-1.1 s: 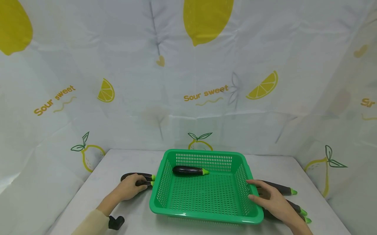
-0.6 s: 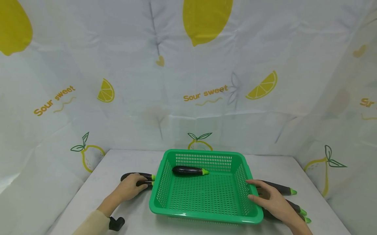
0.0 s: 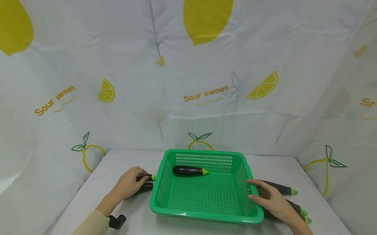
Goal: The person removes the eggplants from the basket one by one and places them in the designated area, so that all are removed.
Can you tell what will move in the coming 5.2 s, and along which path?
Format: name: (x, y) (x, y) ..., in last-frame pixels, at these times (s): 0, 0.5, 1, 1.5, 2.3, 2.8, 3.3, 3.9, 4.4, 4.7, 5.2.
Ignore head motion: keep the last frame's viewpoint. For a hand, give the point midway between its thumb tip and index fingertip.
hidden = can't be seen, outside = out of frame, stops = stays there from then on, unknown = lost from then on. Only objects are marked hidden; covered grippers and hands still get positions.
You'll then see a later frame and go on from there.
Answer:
left hand: (151, 178) (155, 168) (164, 164) (172, 159) (191, 154) (202, 159) (206, 165) (204, 171) (204, 174) stops

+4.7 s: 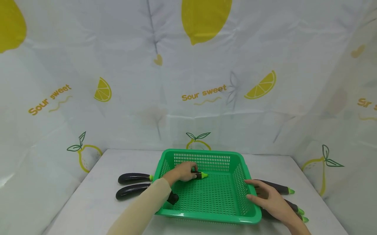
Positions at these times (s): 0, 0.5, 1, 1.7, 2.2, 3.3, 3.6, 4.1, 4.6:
dark purple eggplant with green stem: (190, 174) (190, 174) (188, 169) (185, 168) (174, 167) (138, 169) (136, 176) (135, 190) (135, 195)
left hand: (202, 175) (202, 175) (200, 170) (195, 170) (183, 169) (144, 170) (142, 177) (146, 192) (150, 197)

